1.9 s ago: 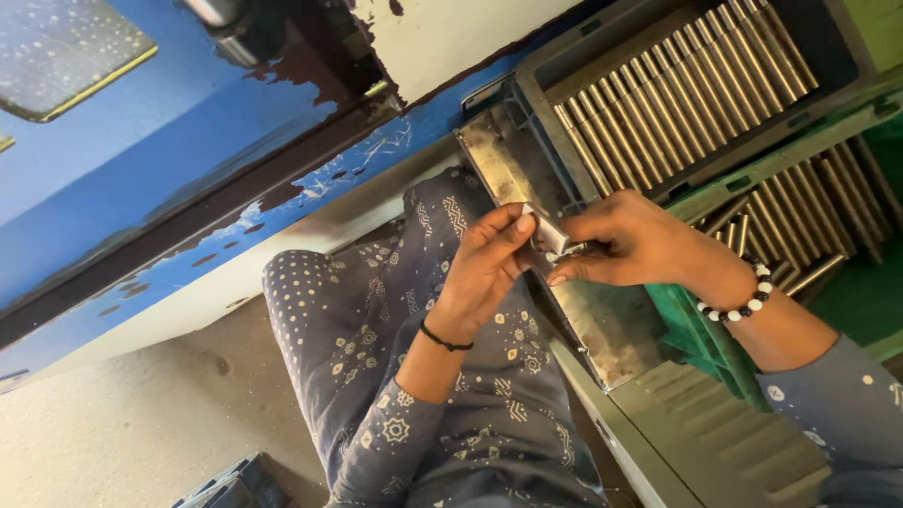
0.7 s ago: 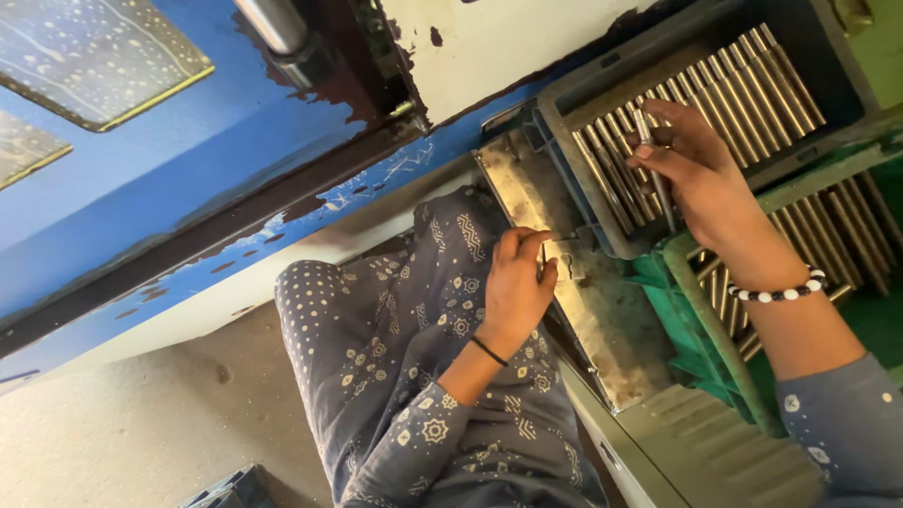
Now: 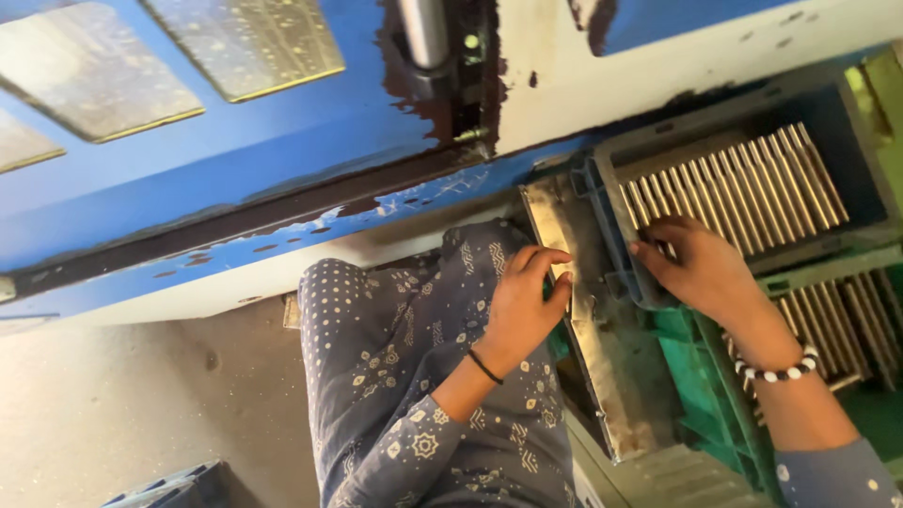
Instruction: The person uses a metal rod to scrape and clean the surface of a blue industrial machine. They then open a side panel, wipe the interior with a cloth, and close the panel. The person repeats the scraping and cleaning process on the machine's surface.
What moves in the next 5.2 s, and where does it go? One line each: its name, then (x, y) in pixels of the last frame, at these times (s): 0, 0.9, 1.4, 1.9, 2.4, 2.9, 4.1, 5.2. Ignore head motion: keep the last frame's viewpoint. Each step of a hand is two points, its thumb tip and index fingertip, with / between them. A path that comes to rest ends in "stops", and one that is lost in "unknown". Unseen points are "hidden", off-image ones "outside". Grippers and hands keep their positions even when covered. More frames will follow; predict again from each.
left hand: (564, 277)/(565, 258) (465, 6)/outside (503, 21)/outside (494, 12)/outside outside (492, 29)/(492, 56) outside outside
right hand: (638, 248)/(647, 236) (640, 232)/(645, 215) (576, 228)/(577, 206) (536, 242)/(531, 222) (531, 232)/(530, 213) (528, 242)/(526, 227) (504, 272)/(497, 254) (507, 275)/(503, 258)

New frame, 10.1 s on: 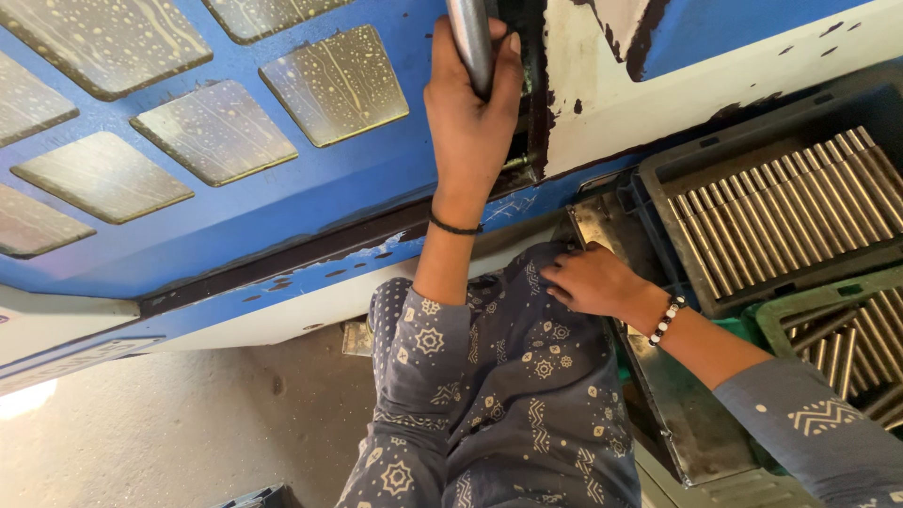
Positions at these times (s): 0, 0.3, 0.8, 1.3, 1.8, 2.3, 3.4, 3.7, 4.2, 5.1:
left hand: (513, 41)/(493, 37) (514, 43)/(493, 37) (516, 46)/(496, 39) (512, 57)/(485, 40) (539, 94)/(493, 59) (515, 108)/(469, 83) (520, 94)/(486, 80) (522, 95)/(488, 80) stops
right hand: (555, 294)/(550, 276) (552, 292)/(548, 275) (553, 292)/(549, 276) (551, 286)/(547, 272) (531, 248)/(525, 234) (546, 206)/(529, 183) (552, 206)/(524, 185) (550, 211)/(520, 192) (544, 214)/(516, 195) (549, 210)/(520, 189)

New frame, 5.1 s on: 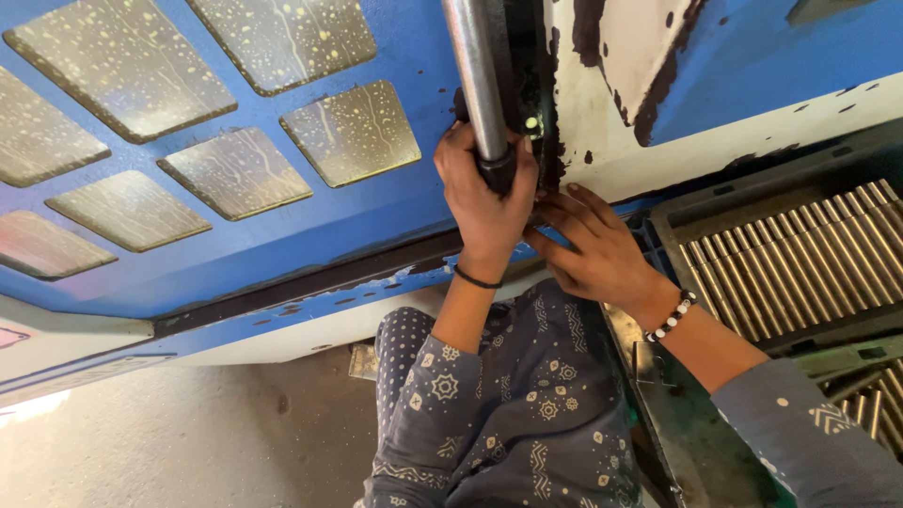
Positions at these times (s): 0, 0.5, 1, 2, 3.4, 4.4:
left hand: (526, 146)/(488, 126) (528, 149)/(490, 126) (533, 155)/(495, 129) (536, 165)/(503, 124) stops
right hand: (552, 250)/(524, 230) (576, 212)/(561, 188) (591, 188)/(596, 155) (589, 200)/(597, 158) stops

